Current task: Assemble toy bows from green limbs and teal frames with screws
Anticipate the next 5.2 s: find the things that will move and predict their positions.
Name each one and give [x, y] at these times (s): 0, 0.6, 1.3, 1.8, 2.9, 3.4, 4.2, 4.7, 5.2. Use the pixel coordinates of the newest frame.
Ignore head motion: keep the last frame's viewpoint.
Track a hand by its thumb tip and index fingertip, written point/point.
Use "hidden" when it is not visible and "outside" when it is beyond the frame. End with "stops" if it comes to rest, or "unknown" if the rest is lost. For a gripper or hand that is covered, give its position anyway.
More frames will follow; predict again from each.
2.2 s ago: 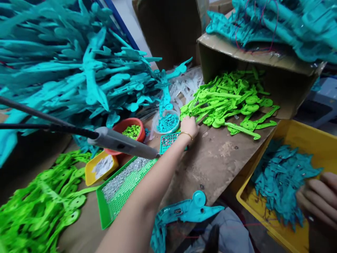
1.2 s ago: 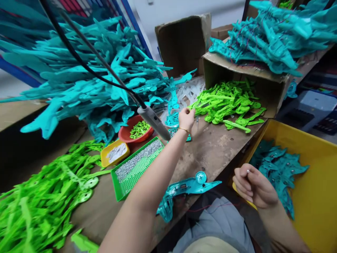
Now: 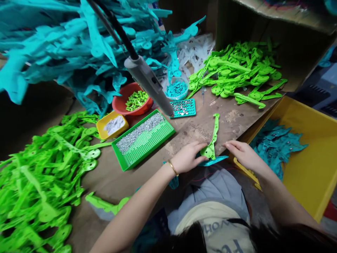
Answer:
green plastic bow limb: [214, 138] [215, 138] [208, 137] [208, 137] [212, 127] [211, 125] [211, 126] [212, 130] [213, 133]
thin wire with small LED: hidden hidden [225, 158] [215, 137] [215, 122] [215, 121] [214, 124] [214, 131] [213, 138]
left hand: [209, 159]/[209, 145] [209, 156]/[210, 144] [220, 151]/[226, 146] [217, 136]/[215, 139] [214, 134]/[216, 134] [214, 134]/[217, 135] [213, 134]/[215, 132] [215, 142]/[207, 141] [210, 137]/[212, 139]
right hand: [223, 144]/[221, 147] [223, 154]/[219, 155] [228, 163]/[224, 160] [218, 139]/[220, 134] [217, 122]/[216, 124] [217, 122]/[216, 124] [220, 126]/[213, 124] [215, 136]/[212, 135] [216, 140]/[214, 140]

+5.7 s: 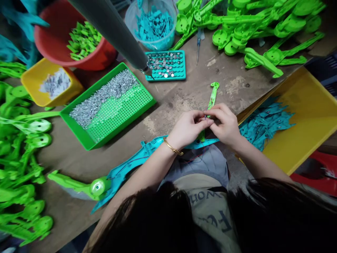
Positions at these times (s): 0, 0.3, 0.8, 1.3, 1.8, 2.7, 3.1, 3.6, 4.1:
green plastic bow limb: [209, 111] [209, 113] [209, 115] [214, 118] [213, 118] [213, 120] [212, 118] stops
thin wire with small LED: [207, 117] [205, 114] [208, 117] [212, 120] stops
left hand: [214, 121]/[211, 121] [204, 117]/[208, 122] [204, 118]/[209, 119] [209, 128]/[210, 125] [209, 126]/[208, 127] [208, 129]/[209, 126] stops
right hand: [207, 119]/[203, 115] [210, 117]/[204, 116] [211, 119]/[209, 118] [215, 118]/[210, 116] [216, 118]/[214, 119] [213, 126]/[210, 125] [212, 127]/[208, 126] [216, 131]/[209, 125] [214, 115]/[215, 114]

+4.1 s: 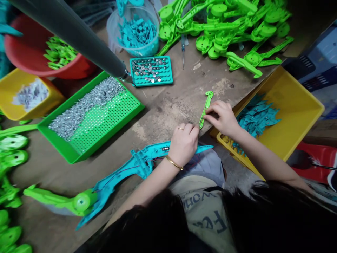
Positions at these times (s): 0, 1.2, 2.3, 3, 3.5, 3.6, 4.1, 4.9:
thin wire with small LED: [201, 123] [199, 128] [195, 133] [205, 137] [200, 137] [200, 138] [197, 136] [190, 135]
left hand: [197, 132]/[198, 129] [196, 136]/[194, 136] [194, 143]/[199, 140] [210, 144]/[206, 133] [210, 154]/[209, 142] [215, 155]/[214, 143] [214, 153]/[207, 137] [175, 149]/[177, 144]
right hand: [203, 116]/[205, 115] [203, 128]/[199, 123] [197, 132]/[198, 132] [199, 131]/[199, 132] [198, 132]/[199, 131] [198, 132]/[199, 132] [198, 132]/[200, 130] [195, 131]/[194, 124]

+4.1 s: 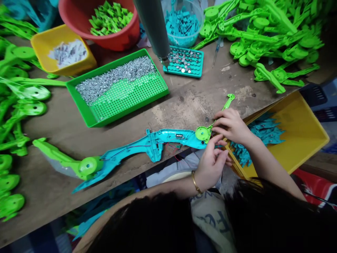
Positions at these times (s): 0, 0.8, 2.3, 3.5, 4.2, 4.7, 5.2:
teal bow frame with one green limb: [153, 143] [151, 143] [147, 143] [145, 143] [148, 143] stops
thin wire with small LED: [212, 132] [204, 129] [186, 132] [185, 132] [201, 128] [205, 127] [208, 124]
left hand: [227, 151]/[222, 135] [189, 138]/[190, 135] [175, 135]/[184, 136] [179, 136]/[181, 137] [185, 139]/[183, 138] [206, 137]/[202, 132] [210, 144]/[202, 132]
right hand: [213, 128]/[214, 128] [209, 127]/[210, 121] [189, 136]/[188, 135] [187, 135]/[188, 136] [209, 129]/[208, 128] [208, 128]/[207, 124] [210, 127]/[209, 124]

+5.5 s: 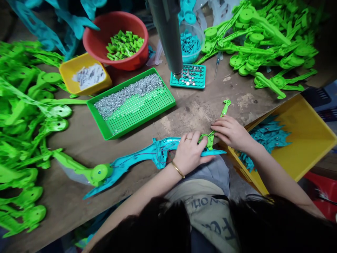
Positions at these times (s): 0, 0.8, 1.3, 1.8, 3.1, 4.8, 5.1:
green plastic bow limb: [216, 126] [203, 123] [202, 123] [202, 122] [204, 120] [200, 124] [204, 122]
teal bow frame with one green limb: [158, 152] [141, 151] stops
left hand: [214, 158]/[205, 138] [198, 151]/[191, 135] [198, 151]/[191, 135] [198, 151]/[191, 135] [205, 150]/[197, 132] [207, 151]/[199, 131] [206, 150]/[199, 130]
right hand: [215, 134]/[209, 129] [201, 130]/[195, 129] [203, 129]/[196, 124] [200, 130]/[196, 128] [197, 132]/[194, 126] unknown

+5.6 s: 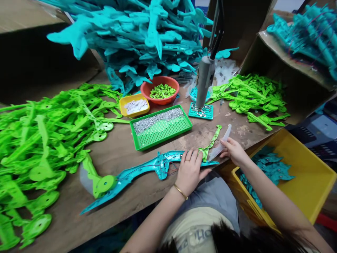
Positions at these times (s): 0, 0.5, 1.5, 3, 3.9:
teal bow frame with one green limb: [162, 164] [162, 165] [162, 165] [164, 159] [166, 158]
left hand: [210, 169]/[203, 153] [211, 166]/[203, 151] [210, 166]/[211, 153] [203, 165]/[208, 152] [208, 166]/[211, 151]
right hand: [220, 140]/[220, 141] [214, 142]/[216, 143] [218, 126]/[222, 126] [271, 102]/[279, 97] [270, 106]/[272, 103]

